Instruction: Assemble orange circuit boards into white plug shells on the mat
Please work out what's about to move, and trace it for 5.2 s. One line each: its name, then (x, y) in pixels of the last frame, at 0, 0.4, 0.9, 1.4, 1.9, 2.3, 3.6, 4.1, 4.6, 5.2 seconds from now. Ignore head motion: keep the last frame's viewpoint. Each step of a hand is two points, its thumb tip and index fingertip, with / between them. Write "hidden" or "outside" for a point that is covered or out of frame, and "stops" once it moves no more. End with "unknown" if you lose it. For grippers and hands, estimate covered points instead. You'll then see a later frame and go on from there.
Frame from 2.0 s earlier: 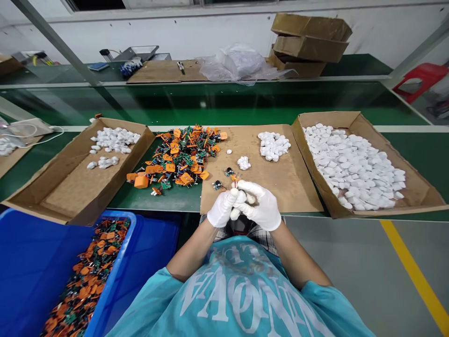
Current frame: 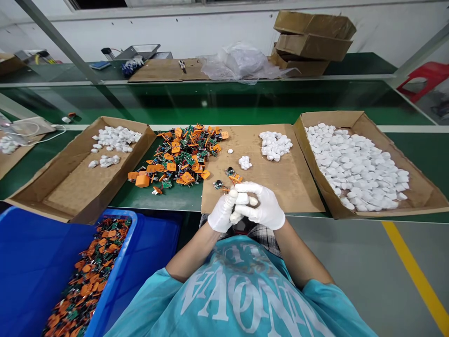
circuit board with orange plug: (232, 190) (227, 183) (227, 198) (224, 188) (230, 183) (234, 188) (241, 182) (233, 188) (229, 184) (228, 195)
left hand: (233, 188)/(254, 204) (227, 190)/(232, 214) (242, 198)/(242, 194) (236, 191)/(234, 205) (247, 193)/(239, 201) unknown
right hand: (235, 206)/(235, 188) (240, 199)/(232, 190) (244, 197)/(238, 189) (237, 206)/(235, 188) (235, 200)/(236, 185) (234, 206)/(235, 190) (239, 197)/(242, 192) (235, 200)/(236, 186) (241, 195)/(232, 187) (245, 197)/(241, 187)

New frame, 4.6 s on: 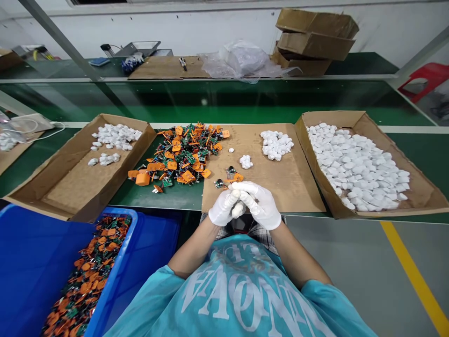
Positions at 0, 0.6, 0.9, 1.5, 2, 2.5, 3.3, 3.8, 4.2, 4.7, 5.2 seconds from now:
circuit board with orange plug: (231, 183) (229, 194) (226, 186) (233, 183) (229, 188) (228, 184) (228, 186) (229, 189) (228, 189) (231, 188) (232, 191)
left hand: (237, 189)/(238, 210) (249, 194)/(245, 189) (246, 193)/(240, 201) (248, 193)/(235, 206) (238, 187)/(238, 206) (239, 183)/(242, 203) (232, 182)/(238, 209) (248, 189)/(251, 205) (241, 191)/(236, 215) (242, 191)/(250, 207) (246, 195)/(246, 215)
right hand: (243, 194)/(233, 186) (246, 196)/(243, 187) (244, 200)/(243, 182) (235, 207)/(235, 188) (234, 206)/(235, 187) (239, 200)/(237, 187) (236, 202)/(233, 188) (233, 201)/(232, 188) (238, 201)/(237, 192) (237, 203)/(240, 191) (252, 189)/(246, 191)

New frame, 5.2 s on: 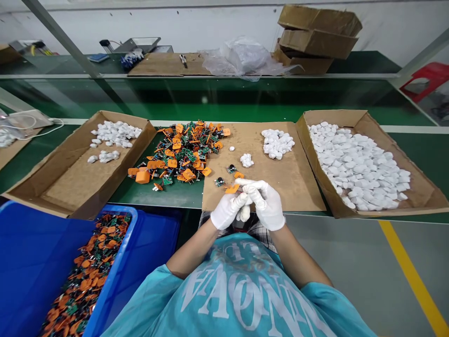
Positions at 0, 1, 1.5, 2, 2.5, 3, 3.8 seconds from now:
circuit board with orange plug: (233, 189) (228, 199) (229, 189) (231, 189) (231, 188) (227, 189) (225, 183)
white plug shell: (248, 190) (243, 189) (242, 197) (242, 197) (243, 197) (243, 197) (237, 189)
left hand: (247, 193)/(247, 214) (246, 191)/(251, 179) (243, 193)/(236, 207) (241, 196)/(239, 204) (235, 183)/(231, 205) (240, 188)/(246, 202) (233, 182)/(246, 200)
right hand: (253, 188)/(247, 190) (245, 195)/(243, 188) (238, 207)/(236, 191) (242, 199)/(244, 197) (233, 200)/(231, 188) (234, 202)/(236, 191) (231, 198)/(230, 183)

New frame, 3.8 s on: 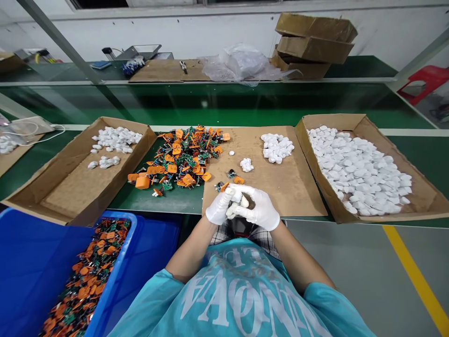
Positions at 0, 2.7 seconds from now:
circuit board with orange plug: (225, 188) (231, 177)
white plug shell: (236, 195) (166, 121)
left hand: (232, 188)/(246, 205) (252, 200)/(255, 202)

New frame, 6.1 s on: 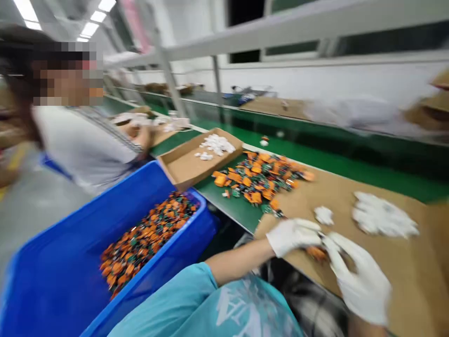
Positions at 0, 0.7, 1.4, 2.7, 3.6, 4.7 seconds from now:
circuit board with orange plug: (317, 250) (296, 243) (291, 241) (294, 243) (292, 245) (302, 250)
white plug shell: hidden (330, 240) (328, 244) (329, 248) (328, 253) (318, 248)
left hand: (326, 245)/(322, 236) (323, 238)/(319, 228) (321, 228)/(319, 234) (319, 256)/(316, 234) (317, 257)/(315, 237) (324, 250)/(329, 244)
right hand: (324, 234)/(324, 226) (331, 239)/(330, 237) (334, 236)/(335, 231) (324, 250)/(334, 239) (328, 250)/(329, 244) (318, 253)/(333, 243)

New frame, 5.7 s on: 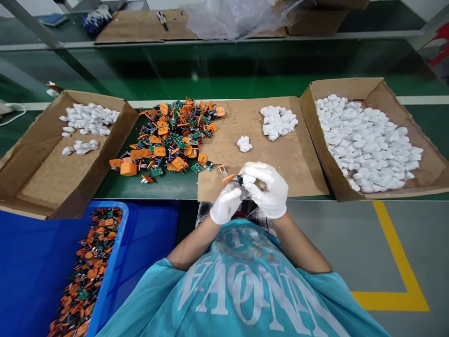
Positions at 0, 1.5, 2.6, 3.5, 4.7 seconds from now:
circuit board with orange plug: (234, 179) (237, 170) (224, 178) (228, 173) (224, 172)
white plug shell: (248, 181) (241, 188) (237, 183) (238, 189) (239, 191)
left hand: (236, 180)/(247, 179) (238, 179)/(237, 202) (243, 182)/(242, 185) (238, 180)/(235, 199) unknown
right hand: (245, 183)/(243, 172) (235, 195)/(235, 172) (237, 190)/(231, 180) (235, 192)/(235, 184) (234, 198)/(231, 180)

